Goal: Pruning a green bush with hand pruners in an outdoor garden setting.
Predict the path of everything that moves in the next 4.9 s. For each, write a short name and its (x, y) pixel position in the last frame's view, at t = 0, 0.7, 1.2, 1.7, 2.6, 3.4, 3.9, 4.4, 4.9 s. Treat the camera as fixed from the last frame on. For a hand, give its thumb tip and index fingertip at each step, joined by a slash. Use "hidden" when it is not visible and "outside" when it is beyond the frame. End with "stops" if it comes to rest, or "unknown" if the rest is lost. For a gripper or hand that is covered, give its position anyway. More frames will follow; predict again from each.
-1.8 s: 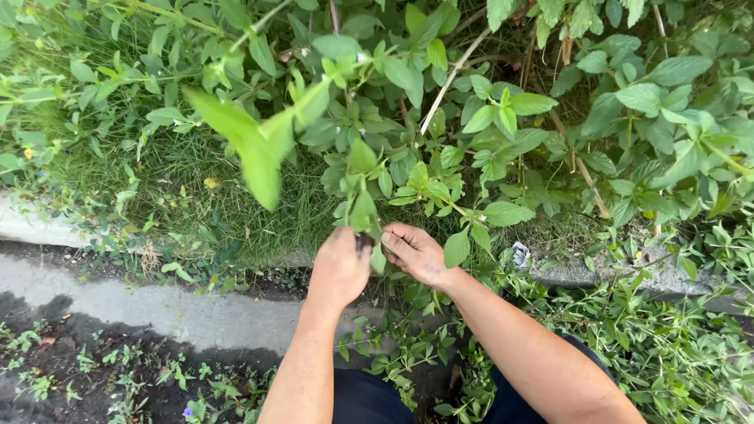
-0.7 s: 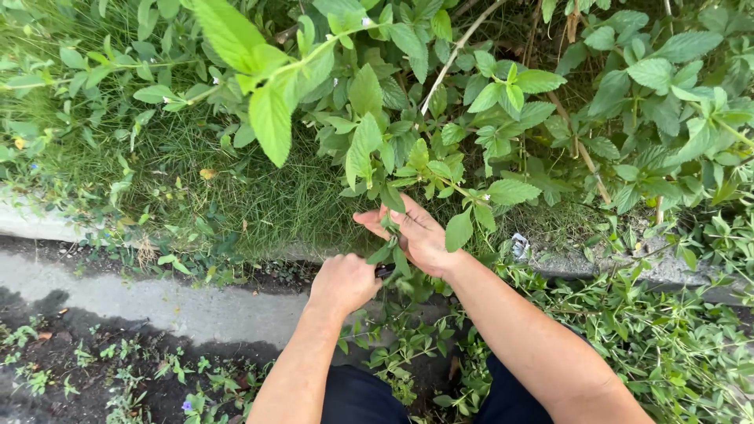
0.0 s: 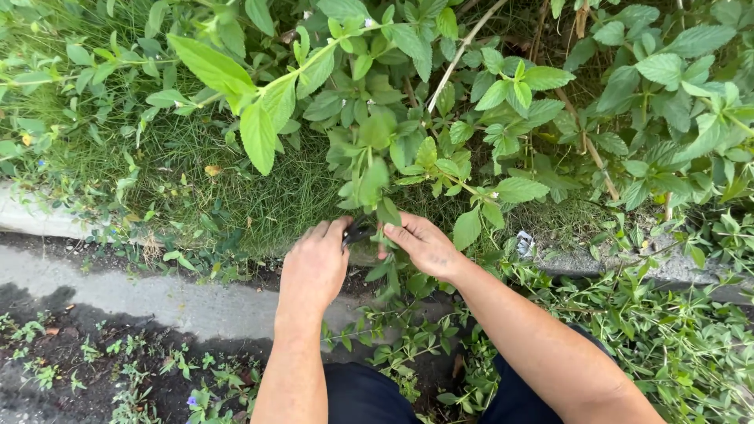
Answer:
black hand pruners: (355, 231) (372, 222) (366, 219) (363, 228) (347, 175) (290, 161) (327, 176) (305, 179) (207, 154)
green leafy sprig: (372, 171) (372, 171) (372, 171) (370, 183) (377, 221) (360, 291) hidden hidden hidden
small green sprig: hidden hidden hidden hidden hidden (342, 171) (368, 180) (358, 220) hidden
left hand: (345, 247)/(345, 220) (362, 228)/(358, 225) (355, 222)/(356, 216) (364, 237)/(351, 237) (328, 191)/(325, 191) (307, 171)/(291, 171) (336, 190)/(320, 187) (314, 196)/(319, 173) (242, 156)/(201, 107)
right hand: (385, 227)/(380, 237) (390, 229)/(387, 240) (381, 181)/(386, 175) (385, 177)/(377, 171) (379, 230)/(376, 236) (376, 290)/(395, 290) (365, 190)/(376, 231) (368, 213)/(376, 235) (366, 294)/(350, 254)

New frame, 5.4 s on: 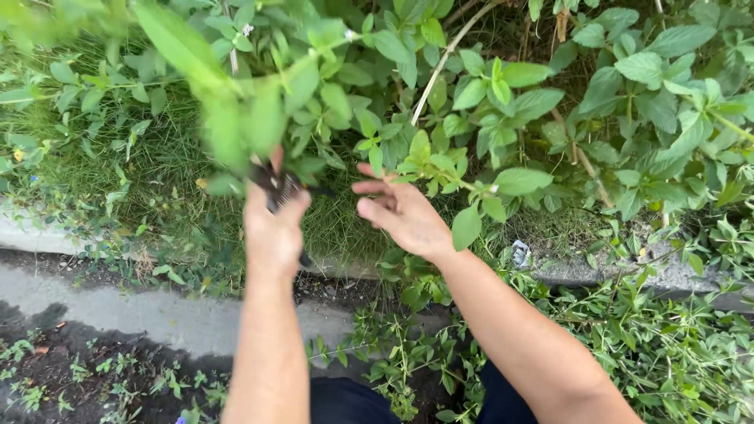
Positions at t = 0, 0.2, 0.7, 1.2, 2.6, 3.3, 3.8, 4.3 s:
black hand pruners: (280, 191) (306, 212) (314, 207) (327, 208) (360, 196) (310, 181) hidden hidden
leafy shoot with small flower: (464, 186) (464, 186) (464, 186) (477, 221) (455, 192) (417, 217) (429, 276) (448, 294)
left hand: (305, 196)/(273, 148) (330, 222)/(294, 176) (334, 223)/(302, 169) (325, 229)/(326, 203) (354, 207)/(342, 198) (302, 197)/(299, 179) (373, 185)/(367, 174) (392, 195)/(376, 205)
right hand: (357, 212)/(361, 171) (346, 171)/(350, 143) (346, 117)/(327, 117) (419, 182)/(412, 187) (424, 164)/(409, 168) (403, 142)/(379, 146) (406, 197)/(400, 207) (411, 215)/(410, 228)

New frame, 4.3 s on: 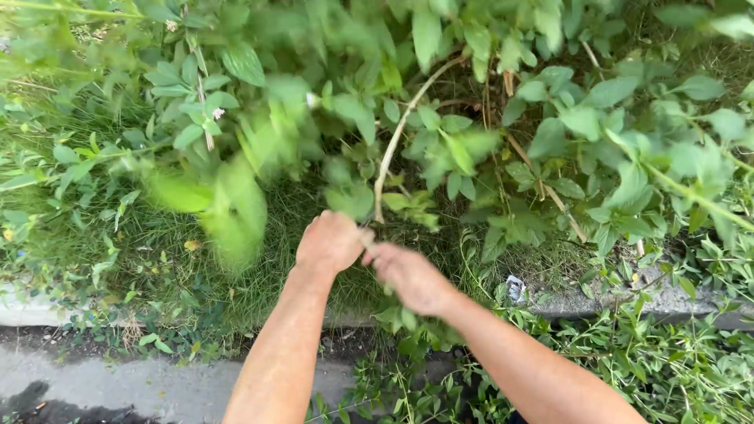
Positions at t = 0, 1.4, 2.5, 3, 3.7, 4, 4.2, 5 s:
black hand pruners: hidden hidden (313, 260) (332, 260) (366, 221) (382, 203) (394, 190) (379, 195)
short pale twig: hidden (401, 221) (392, 302) stops
thin leafy stem: hidden hidden hidden hidden (459, 185) (463, 187) (435, 201) (494, 282)
left hand: (371, 238)/(357, 247) (364, 234)/(365, 215) (328, 261)/(325, 253) (346, 265)/(341, 257) (417, 183)/(410, 188) (406, 202)/(394, 202) (381, 205)/(376, 199) (379, 218)/(372, 191)
right hand: (386, 258)/(385, 271) (399, 242)/(392, 242) (477, 198)/(464, 207) (465, 192)/(466, 192) (446, 216)/(436, 204) (440, 213)/(427, 202) (414, 215)/(402, 214) (456, 178)/(452, 176)

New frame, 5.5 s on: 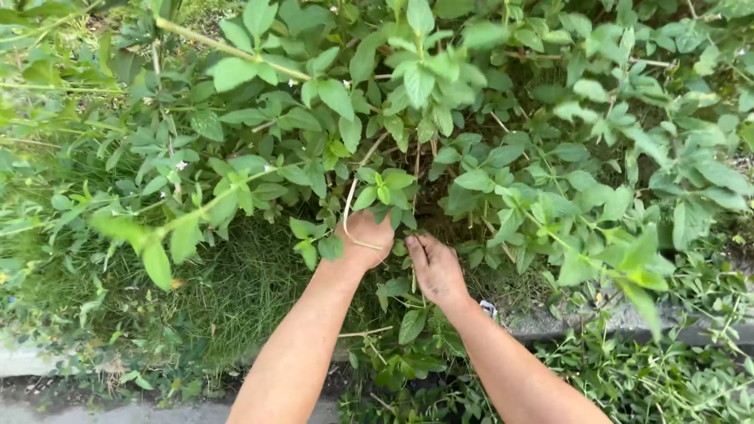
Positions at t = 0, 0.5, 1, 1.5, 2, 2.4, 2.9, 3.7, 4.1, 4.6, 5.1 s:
black hand pruners: (369, 236) (375, 237) (409, 229) (442, 222) (395, 233) (331, 265) (284, 246) (346, 202) (293, 227) (291, 191) (364, 259)
curved pale woody stem: (349, 203) (349, 203) (349, 203) (349, 203) (349, 203) (349, 203) (353, 208) (364, 243) (389, 303) stops
thin brown twig: (415, 241) (428, 237) (443, 232) (461, 230) (421, 292) hidden hidden hidden hidden hidden hidden
pale woody stub: hidden hidden hidden hidden hidden hidden hidden (351, 140) (351, 140) (351, 140) (393, 175)
left hand: (388, 222)/(387, 214) (362, 256)/(358, 237) (392, 250)/(379, 246) (449, 240)/(447, 231) (402, 248)/(395, 240) (342, 277)/(344, 266) (287, 260)/(295, 251) (347, 216)/(335, 216) (299, 240)/(296, 232) (320, 213)/(323, 205) (371, 277)/(381, 264)
right hand: (410, 238)/(411, 252) (442, 241)/(434, 231) (451, 221)/(438, 223) (469, 231)/(464, 233) (426, 299)/(419, 302) (379, 232)/(374, 216) (346, 254)/(348, 275) (361, 275)/(364, 286) (346, 261)/(346, 257) (366, 225)/(354, 220) (397, 197)/(382, 198)

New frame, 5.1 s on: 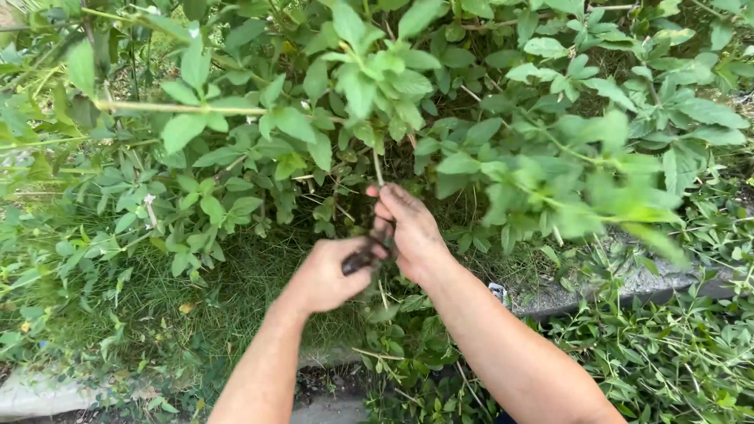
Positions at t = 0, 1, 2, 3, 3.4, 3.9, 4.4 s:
black hand pruners: (362, 257) (359, 196) (315, 227) (368, 203) (387, 188) (383, 185) (308, 219)
pale woody stub: (378, 170) (392, 183) hidden hidden hidden hidden hidden
slender leafy branch: hidden hidden (419, 158) (443, 197) (461, 220) (465, 249) (410, 349)
left hand: (370, 273)/(380, 259) (362, 216)/(350, 186) (340, 228)/(343, 228) (377, 216)/(377, 207) (394, 199)/(393, 195) (391, 198)/(374, 200) (316, 231)/(314, 246)
right hand: (385, 191)/(370, 194) (399, 201)/(388, 206) (346, 270)/(356, 223) (458, 218)/(444, 231) (470, 228)/(449, 246) (451, 236)/(438, 254) (417, 337)/(388, 294)

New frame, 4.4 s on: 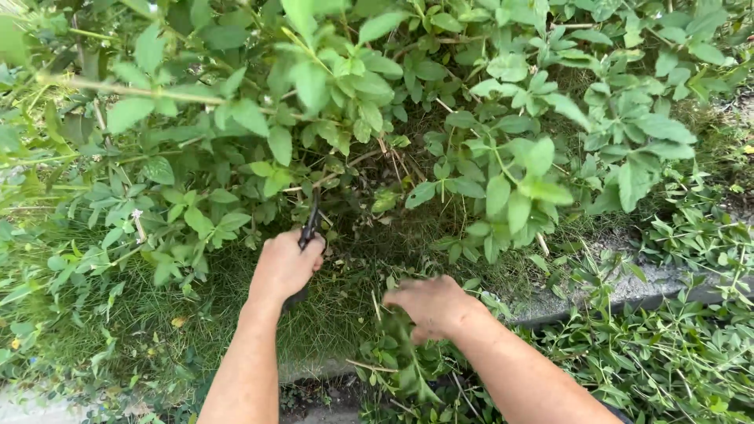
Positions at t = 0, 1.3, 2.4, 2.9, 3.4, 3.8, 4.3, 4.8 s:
black hand pruners: (310, 230) (390, 209) hidden (412, 175) (372, 254) (378, 261) (417, 251) (454, 181)
long leafy branch: (516, 186) (524, 173) (407, 222) (420, 243) (453, 343) (516, 333) stops
tan woody stem: hidden hidden hidden (498, 169) (498, 169) (496, 172) (492, 175) (500, 196)
left hand: (317, 241)/(316, 256) (399, 210)/(417, 205) (421, 221)/(420, 220) (416, 198)/(421, 190) (389, 252)/(396, 254) (396, 260)/(401, 259) (427, 253)/(425, 251) (457, 196)/(453, 205)
right hand: (418, 346)/(389, 304) (473, 172)/(503, 167) (465, 205)/(460, 191) (456, 207)/(448, 200) (440, 358)/(448, 366) (475, 225)/(480, 188) (505, 198)/(514, 192) (494, 217)/(500, 206)

